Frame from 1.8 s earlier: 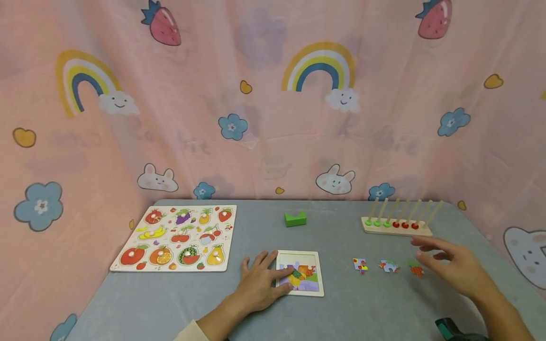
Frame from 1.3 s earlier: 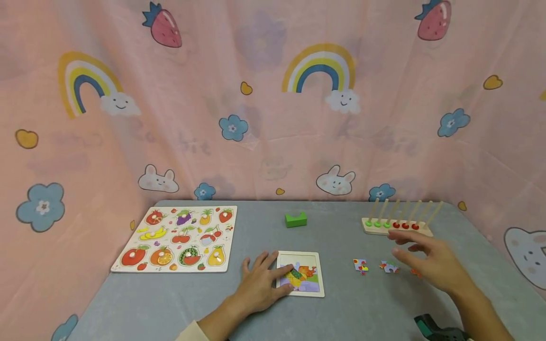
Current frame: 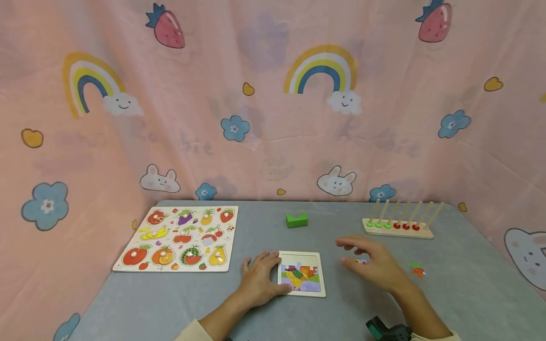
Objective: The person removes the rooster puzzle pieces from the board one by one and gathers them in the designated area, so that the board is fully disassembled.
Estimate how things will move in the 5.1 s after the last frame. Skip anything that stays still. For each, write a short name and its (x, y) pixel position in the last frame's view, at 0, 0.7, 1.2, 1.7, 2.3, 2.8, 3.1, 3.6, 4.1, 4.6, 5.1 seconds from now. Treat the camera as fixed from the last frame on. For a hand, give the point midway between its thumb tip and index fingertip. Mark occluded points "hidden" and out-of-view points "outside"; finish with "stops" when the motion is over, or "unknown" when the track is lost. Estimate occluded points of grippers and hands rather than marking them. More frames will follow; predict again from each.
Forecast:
right hand: (345, 248) (311, 252) (301, 254) (297, 263) (297, 271) (300, 269) (302, 268) (302, 266) (302, 269) (298, 271) (296, 270)

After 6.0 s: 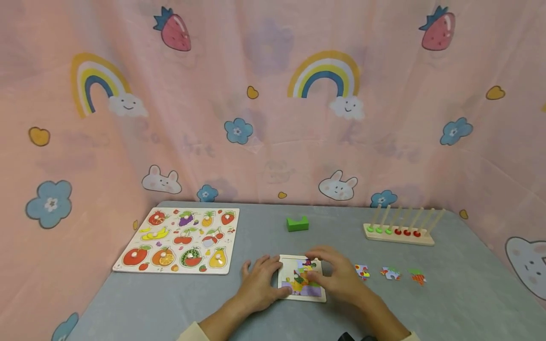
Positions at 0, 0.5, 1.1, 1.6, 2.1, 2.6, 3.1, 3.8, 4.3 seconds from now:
purple and green rooster chest puzzle piece: (305, 267) (331, 267) (365, 275) (375, 289) (373, 295) (371, 300) stops
right hand: (312, 263) (338, 264) (372, 273) (382, 285) (381, 290) (376, 295) (378, 290) (354, 259) (333, 252)

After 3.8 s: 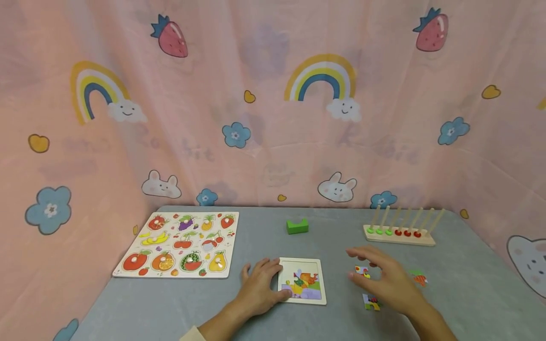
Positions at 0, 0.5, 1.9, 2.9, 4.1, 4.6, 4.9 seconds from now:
green and orange rooster wing puzzle piece: (300, 279) (300, 279) (300, 279) (300, 278) (299, 277) (298, 274) (304, 266)
right hand: (353, 261) (332, 254) (305, 270) (310, 271) (305, 271) (305, 267) (312, 261)

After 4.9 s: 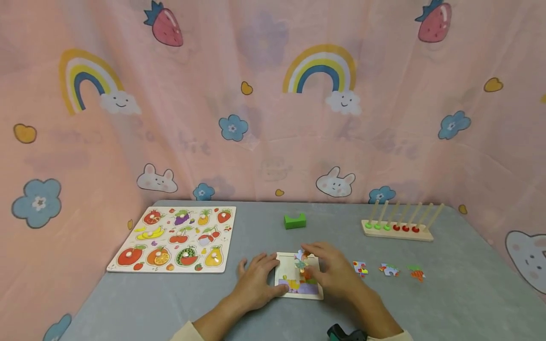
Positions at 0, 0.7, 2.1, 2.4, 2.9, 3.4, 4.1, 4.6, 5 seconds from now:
green and orange rooster wing puzzle piece: (301, 261) (340, 265) (401, 291) (402, 296) stops
right hand: (310, 256) (350, 259) (408, 285) (408, 290) (407, 291) (403, 266) (352, 246) (330, 249) (319, 258)

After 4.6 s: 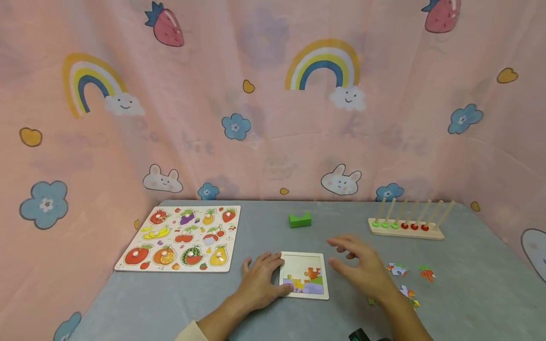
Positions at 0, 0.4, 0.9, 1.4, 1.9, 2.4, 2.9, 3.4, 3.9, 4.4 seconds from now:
orange rooster tail puzzle piece: (313, 274) (313, 274) (313, 274) (313, 273) (313, 272) (312, 272) (312, 272) (311, 268) (324, 261) (359, 262)
right hand: (334, 249) (324, 258) (321, 271) (322, 273) (323, 270) (321, 270) (320, 270) (322, 265) (335, 259) (371, 261)

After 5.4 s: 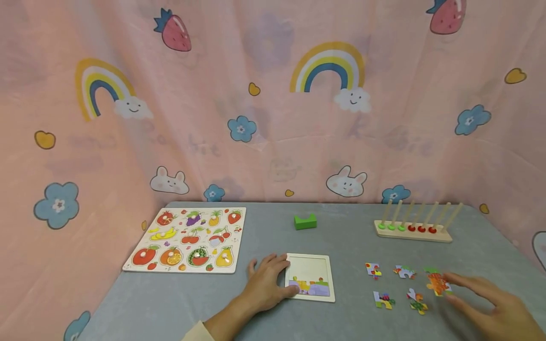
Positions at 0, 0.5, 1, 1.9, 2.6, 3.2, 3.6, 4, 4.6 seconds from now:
orange rooster tail puzzle piece: (438, 284) (450, 297) (446, 302) (446, 307) stops
right hand: (448, 283) (457, 292) (453, 299) (430, 266) (373, 255) (339, 252) (319, 256) (305, 264) (303, 275)

